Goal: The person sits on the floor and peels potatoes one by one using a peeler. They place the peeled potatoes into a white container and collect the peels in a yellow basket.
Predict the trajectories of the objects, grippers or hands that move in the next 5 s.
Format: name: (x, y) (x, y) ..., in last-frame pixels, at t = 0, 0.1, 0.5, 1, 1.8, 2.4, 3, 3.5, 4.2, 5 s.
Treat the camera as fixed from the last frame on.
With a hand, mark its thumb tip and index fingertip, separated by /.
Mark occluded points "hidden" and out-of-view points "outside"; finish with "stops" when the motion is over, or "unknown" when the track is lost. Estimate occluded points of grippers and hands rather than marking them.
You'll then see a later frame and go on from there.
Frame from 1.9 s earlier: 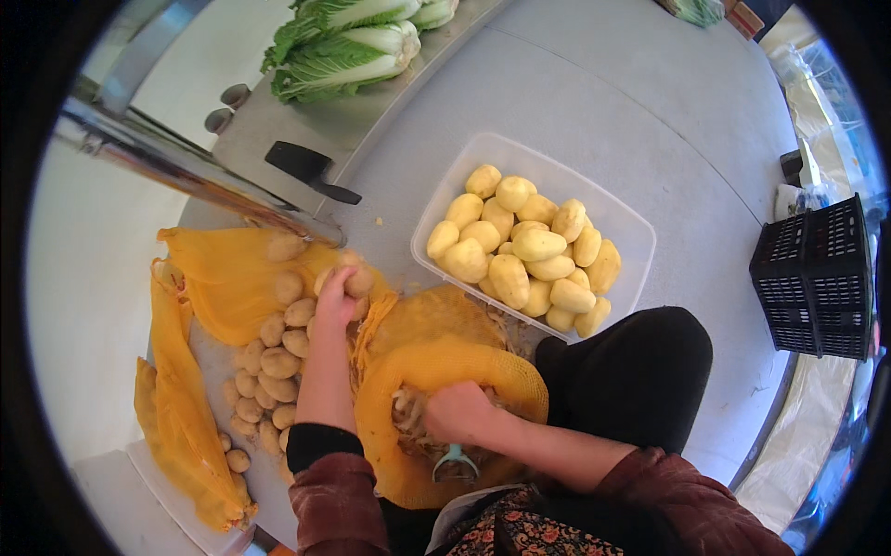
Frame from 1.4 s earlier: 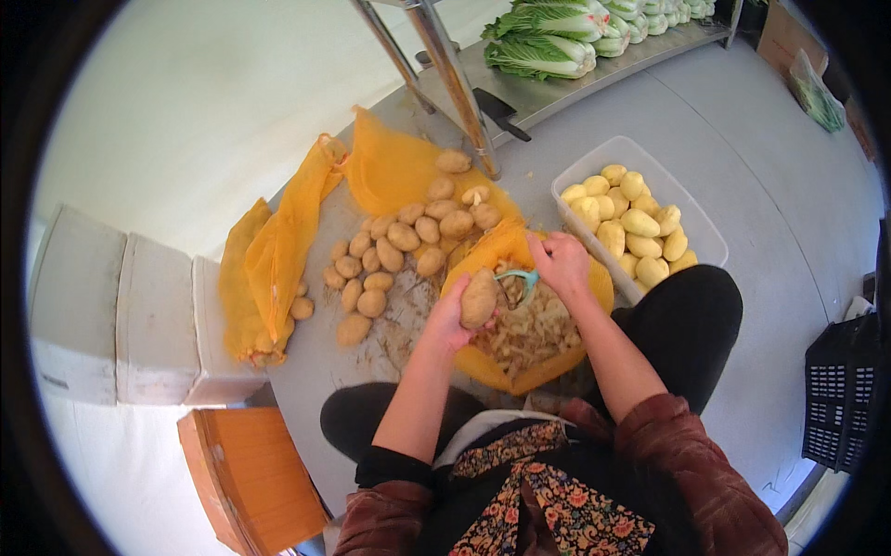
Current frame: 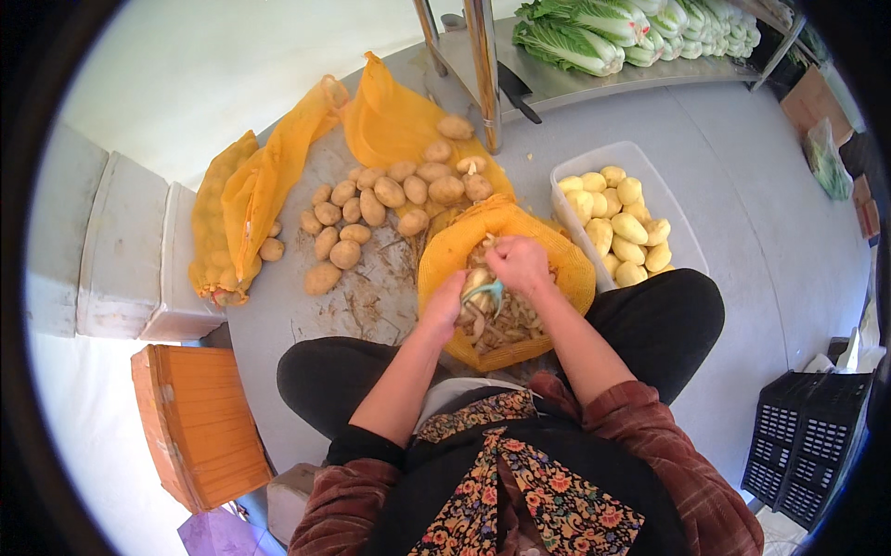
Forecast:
teal vegetable peeler: (493, 288) (512, 270) (512, 265) (492, 290) (520, 259) (522, 259) (514, 260) (518, 260) (510, 267) (518, 262)
right hand: (495, 249)/(501, 256) (513, 237)/(519, 248) (518, 233)/(524, 244) (491, 248)/(499, 257) (529, 229)/(534, 242) (526, 231)/(531, 244) (525, 231)/(529, 244) (528, 229)/(534, 243) (515, 232)/(520, 245) (525, 231)/(531, 245)

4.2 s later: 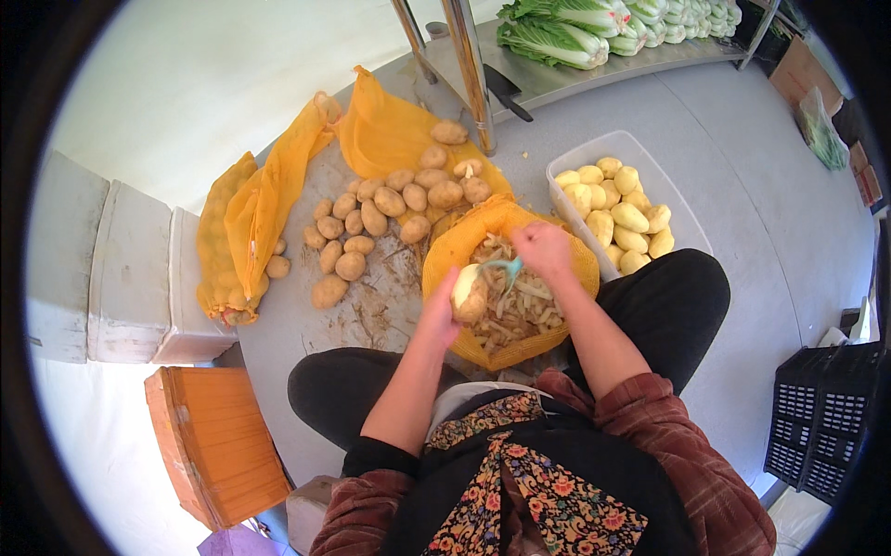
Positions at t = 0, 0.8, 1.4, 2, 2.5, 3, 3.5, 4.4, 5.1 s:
oblong potato: (469, 293) (477, 299) (473, 300) (468, 296) (473, 302) (472, 297) (473, 313) (468, 284) (481, 304)
left hand: (451, 266)/(474, 270) (459, 274)/(481, 277) (459, 273)/(481, 284) (453, 273)/(474, 278) (459, 277)/(479, 286) (454, 273)/(470, 271) (469, 282)/(481, 292) (453, 269)/(461, 266) (498, 321)/(491, 293)

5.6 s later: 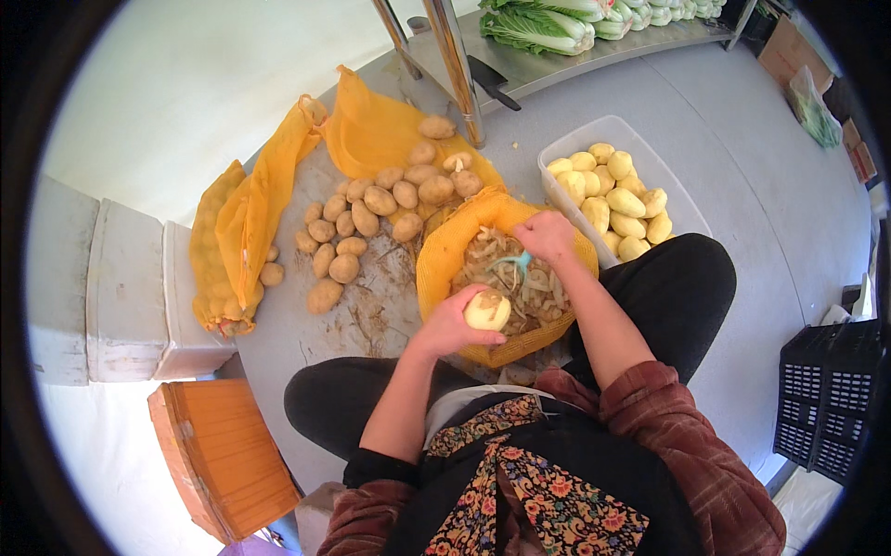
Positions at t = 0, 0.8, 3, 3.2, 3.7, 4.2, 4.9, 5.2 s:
teal vegetable peeler: (521, 260) (519, 262) (514, 249) (502, 266) (513, 252) (504, 269) (507, 265) (508, 298)
oblong potato: (487, 311) (486, 306) (461, 291) (462, 288) (452, 289) (461, 296) (462, 307) (506, 239)
left hand: (503, 336)/(491, 292) (493, 326)/(476, 289) (450, 276)/(471, 273) (444, 270)/(464, 264) (432, 266)/(460, 267) (447, 268)/(474, 280) (455, 273)/(477, 289) (495, 205)/(515, 212)
right hand: (517, 226)/(528, 235) (522, 229)/(534, 238) (522, 215)/(527, 232) (506, 224)/(511, 235) (519, 215)/(526, 231) (499, 224)/(509, 238) (513, 230)/(521, 240) (510, 266)/(516, 267)

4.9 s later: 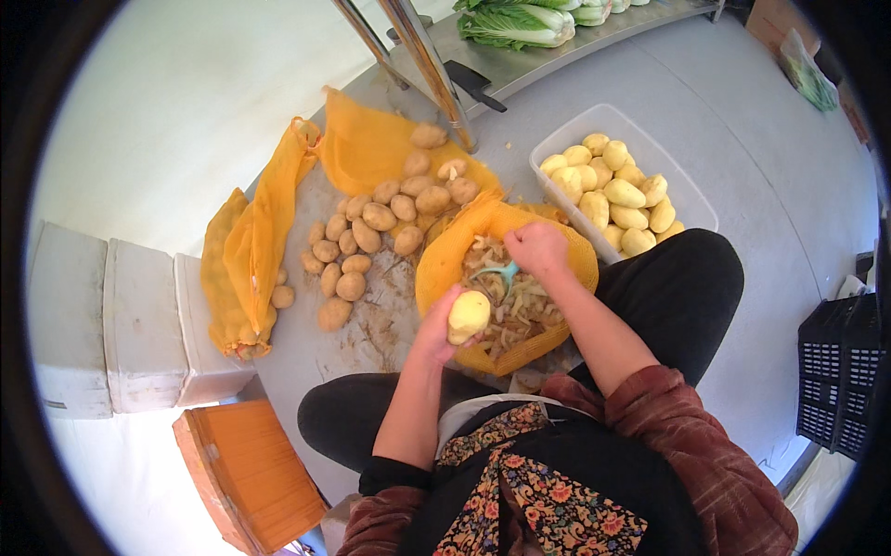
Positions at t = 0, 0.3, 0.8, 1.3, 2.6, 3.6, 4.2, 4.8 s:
teal vegetable peeler: (507, 271) (512, 303) (511, 313) (516, 315) (493, 305) (511, 266) (518, 252) (492, 296)
oblong potato: (468, 316) (505, 243) (600, 147) stops
large oval potato: (464, 190) (464, 190) (464, 190) (460, 207) (471, 302) (474, 314) (469, 313) (468, 302)
left hand: (453, 286)/(477, 299) (486, 215)/(508, 218) (461, 190)/(462, 185) (469, 216)/(469, 201) (449, 280)/(476, 281) (459, 287)/(484, 289) (447, 292)/(477, 291) (448, 283)/(470, 278)
right hand: (509, 236)/(519, 244) (511, 272)/(517, 272) (504, 278)/(518, 285) (506, 280)/(521, 291) (473, 265)/(494, 271) (503, 229)/(514, 241) (518, 220)/(528, 233) (479, 251)/(492, 257)

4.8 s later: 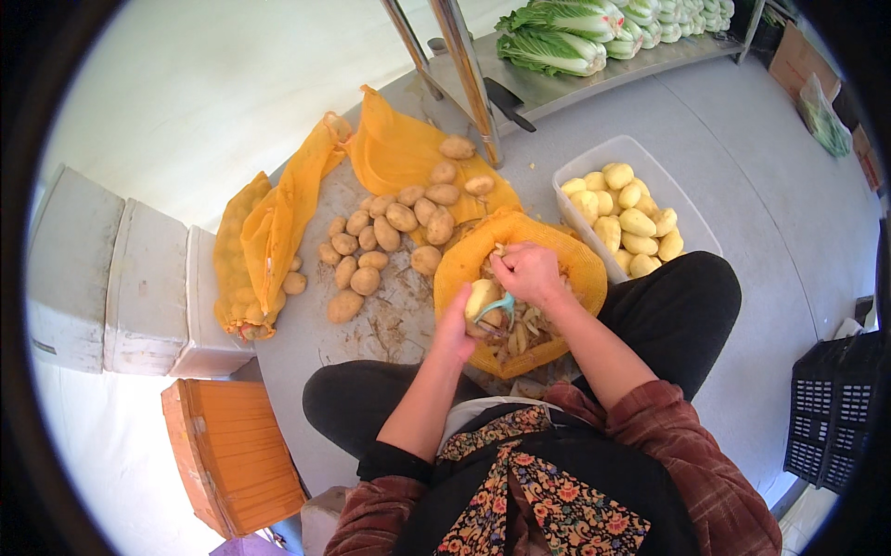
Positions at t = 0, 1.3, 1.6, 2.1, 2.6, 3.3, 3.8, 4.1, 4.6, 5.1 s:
teal vegetable peeler: (505, 302) (511, 291) (529, 267) (532, 263) (524, 278) (530, 271) (505, 300) (534, 265) (528, 266) (521, 284)
left hand: (466, 284)/(486, 283) (460, 285)/(481, 283) (476, 293)/(496, 297) (484, 298)/(492, 290) (473, 291)/(490, 292) (465, 287)/(487, 292) (470, 283)/(495, 288) (468, 288)/(489, 295) (462, 286)/(491, 289) (476, 289)/(498, 293)
right hand: (499, 257)/(510, 265) (502, 252)/(515, 262) (531, 233)/(541, 249) (536, 234)/(543, 245) (518, 244)/(525, 257) (532, 241)/(541, 255) (497, 260)/(505, 270) (544, 233)/(549, 245) (535, 233)/(540, 247) (517, 248)/(523, 263)

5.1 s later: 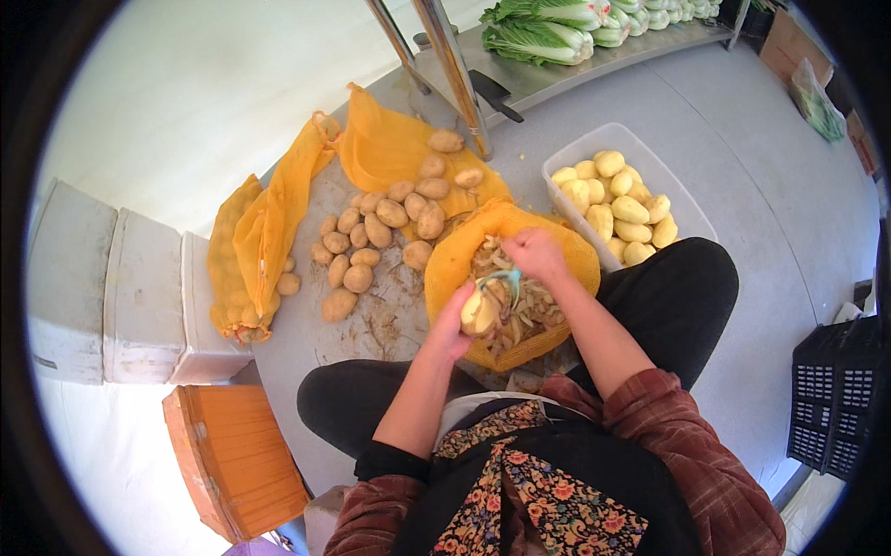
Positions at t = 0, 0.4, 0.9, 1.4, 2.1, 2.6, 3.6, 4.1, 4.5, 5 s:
teal vegetable peeler: (512, 275) (500, 291) (510, 276) (515, 269) (519, 274) (519, 260) (526, 256) (514, 272) (521, 264) (511, 274)
large oval potato: (480, 309) (482, 302) (472, 299) (474, 302) (482, 312) (457, 277) (480, 301) (473, 303) (478, 302) (471, 300)
left hand: (467, 282)/(489, 285) (460, 280)/(483, 282) (454, 276)/(473, 275) (459, 282)/(479, 284) (470, 285)/(483, 282) (431, 274)/(453, 264) (483, 314)/(481, 275) (489, 307)/(477, 279) (499, 323)/(483, 284) (477, 300)/(480, 282)
right hand: (507, 240)/(515, 254) (491, 257)/(500, 259) (508, 240)/(518, 250) (517, 235)/(526, 245) (512, 241)/(522, 251) (521, 226)/(529, 241) (531, 229)/(537, 241) (510, 235)/(518, 246) (517, 231)/(523, 241) (510, 238)/(512, 246)

